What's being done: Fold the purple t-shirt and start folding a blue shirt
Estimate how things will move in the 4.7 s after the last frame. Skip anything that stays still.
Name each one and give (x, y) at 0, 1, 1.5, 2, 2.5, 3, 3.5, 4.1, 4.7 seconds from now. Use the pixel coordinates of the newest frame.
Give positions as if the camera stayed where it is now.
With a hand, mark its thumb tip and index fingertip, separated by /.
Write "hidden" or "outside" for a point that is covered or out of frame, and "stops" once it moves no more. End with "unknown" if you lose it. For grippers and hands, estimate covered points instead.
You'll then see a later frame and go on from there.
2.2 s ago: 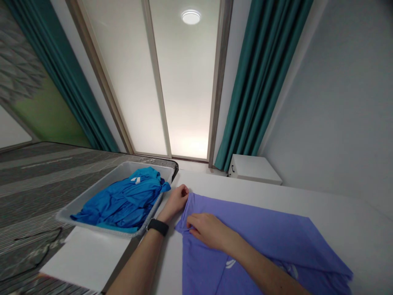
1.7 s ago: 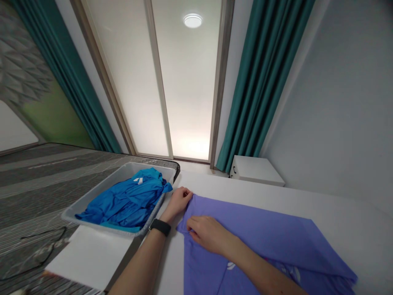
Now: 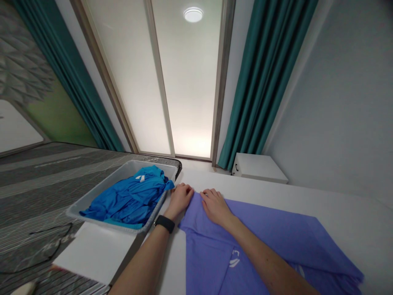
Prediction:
purple t-shirt: (270, 244) (265, 247) (258, 261) (279, 246) stops
left hand: (192, 190)/(192, 194) (192, 190)/(191, 195) (194, 194)/(195, 193) (184, 212)/(187, 212) (192, 211)/(195, 203) (214, 215)/(214, 200) (213, 198)/(211, 186) (234, 216)/(230, 197) (207, 196)/(203, 184)
right hand: (203, 201)/(200, 197) (189, 229)/(190, 229) (217, 209)/(211, 210) (221, 231)/(210, 222) (226, 229)/(218, 213) (281, 224)/(278, 209) (269, 204)/(268, 192) (264, 211)/(265, 199) (276, 208)/(280, 197)

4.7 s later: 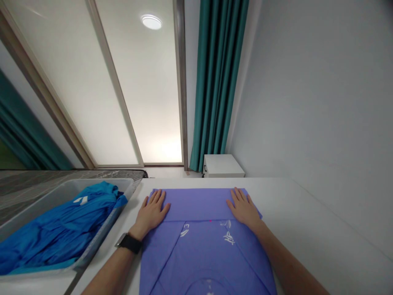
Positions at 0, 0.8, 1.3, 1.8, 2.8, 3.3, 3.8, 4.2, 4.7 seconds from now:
purple t-shirt: (206, 236) (206, 236) (206, 236) (206, 236) (202, 212) (207, 204) (210, 215) (203, 228) (203, 228)
left hand: (167, 204)/(164, 192) (163, 204)/(162, 193) (164, 203)/(163, 193) (155, 189)/(160, 184) (161, 190)/(159, 191) (161, 172)/(160, 174) (154, 185)/(154, 187) (143, 235)/(147, 233) (146, 240)/(150, 238)
right hand: (228, 201)/(232, 191) (230, 201)/(232, 191) (229, 200)/(231, 190) (235, 193)/(228, 189) (237, 189)/(237, 189) (238, 171)/(238, 173) (247, 179)/(247, 181) (260, 227)/(254, 226) (262, 233)/(253, 228)

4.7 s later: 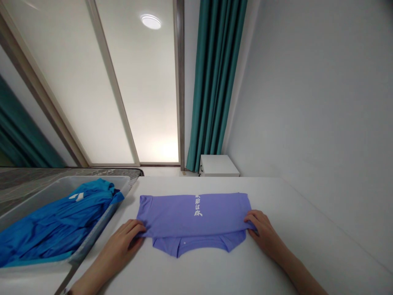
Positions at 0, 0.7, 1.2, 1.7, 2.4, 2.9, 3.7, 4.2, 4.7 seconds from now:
left hand: (143, 236)/(146, 234) (142, 235)/(146, 234) (143, 237)/(147, 234) (147, 237)/(153, 232) (180, 241)/(184, 217) (247, 259)/(246, 243) (255, 258)/(251, 239) (253, 262)/(248, 241) (250, 265)/(247, 244)

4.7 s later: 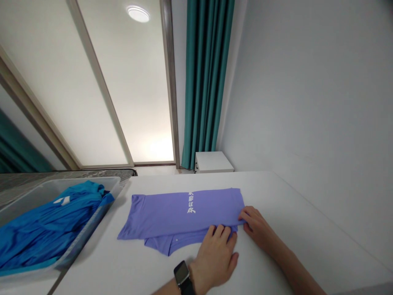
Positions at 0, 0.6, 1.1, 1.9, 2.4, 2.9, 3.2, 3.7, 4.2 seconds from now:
purple t-shirt: (188, 216) (197, 216) (191, 217) (191, 218) (192, 197) (192, 194) (191, 199) (190, 199) (191, 219)
left hand: (240, 256)/(238, 236) (191, 229)/(197, 210) (158, 200)/(164, 193) (148, 204)/(150, 201) (153, 183)/(152, 183) (144, 204)/(149, 204) (140, 214)/(146, 211) (139, 216)/(145, 214) (128, 243)/(135, 241)
right hand: (250, 224)/(240, 222) (232, 214)/(222, 207) (228, 193)/(221, 189) (230, 192)/(228, 192) (231, 181)/(232, 182) (241, 200)/(236, 199) (243, 207)/(237, 205) (244, 208)/(238, 207) (251, 222)/(248, 226)

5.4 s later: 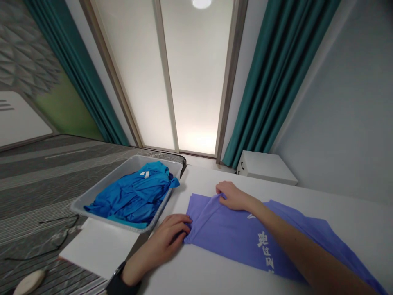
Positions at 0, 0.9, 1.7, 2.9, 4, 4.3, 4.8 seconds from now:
purple t-shirt: (258, 238) (254, 232) (255, 227) (253, 225) (257, 227) (260, 227) (256, 224)
left hand: (183, 233)/(190, 236) (186, 227)/(183, 235) (191, 225)/(195, 221) (241, 232)/(250, 229) (299, 211)/(301, 210) (301, 204)/(296, 206) (296, 203)/(292, 202)
right hand: (223, 197)/(218, 197) (221, 189)/(220, 187) (224, 187)/(221, 181) (298, 212)/(287, 210) (348, 248)/(331, 247) (349, 255)/(368, 277) (342, 261)/(338, 260)

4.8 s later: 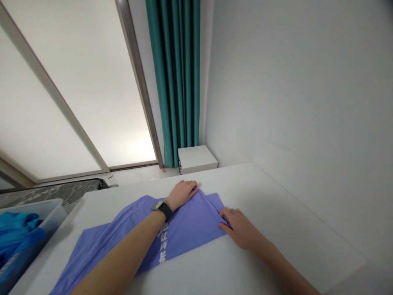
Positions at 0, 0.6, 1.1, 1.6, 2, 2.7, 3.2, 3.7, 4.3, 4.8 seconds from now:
left hand: (198, 190)/(196, 190) (179, 190)/(181, 183) (130, 209)/(127, 209) (124, 209)/(125, 206) (115, 223)/(116, 215) (89, 257)/(101, 243) (97, 236)/(108, 225) (116, 220)/(121, 211) (114, 218)/(122, 213) (114, 219)/(119, 209)
right hand: (221, 223)/(220, 223) (229, 218)/(214, 207) (188, 212)/(180, 201) (185, 215)/(182, 201) (203, 203)/(200, 190) (207, 200)/(202, 191) (208, 198)/(203, 190) (209, 193)/(205, 190) (205, 193)/(204, 195) (205, 195)/(199, 194)

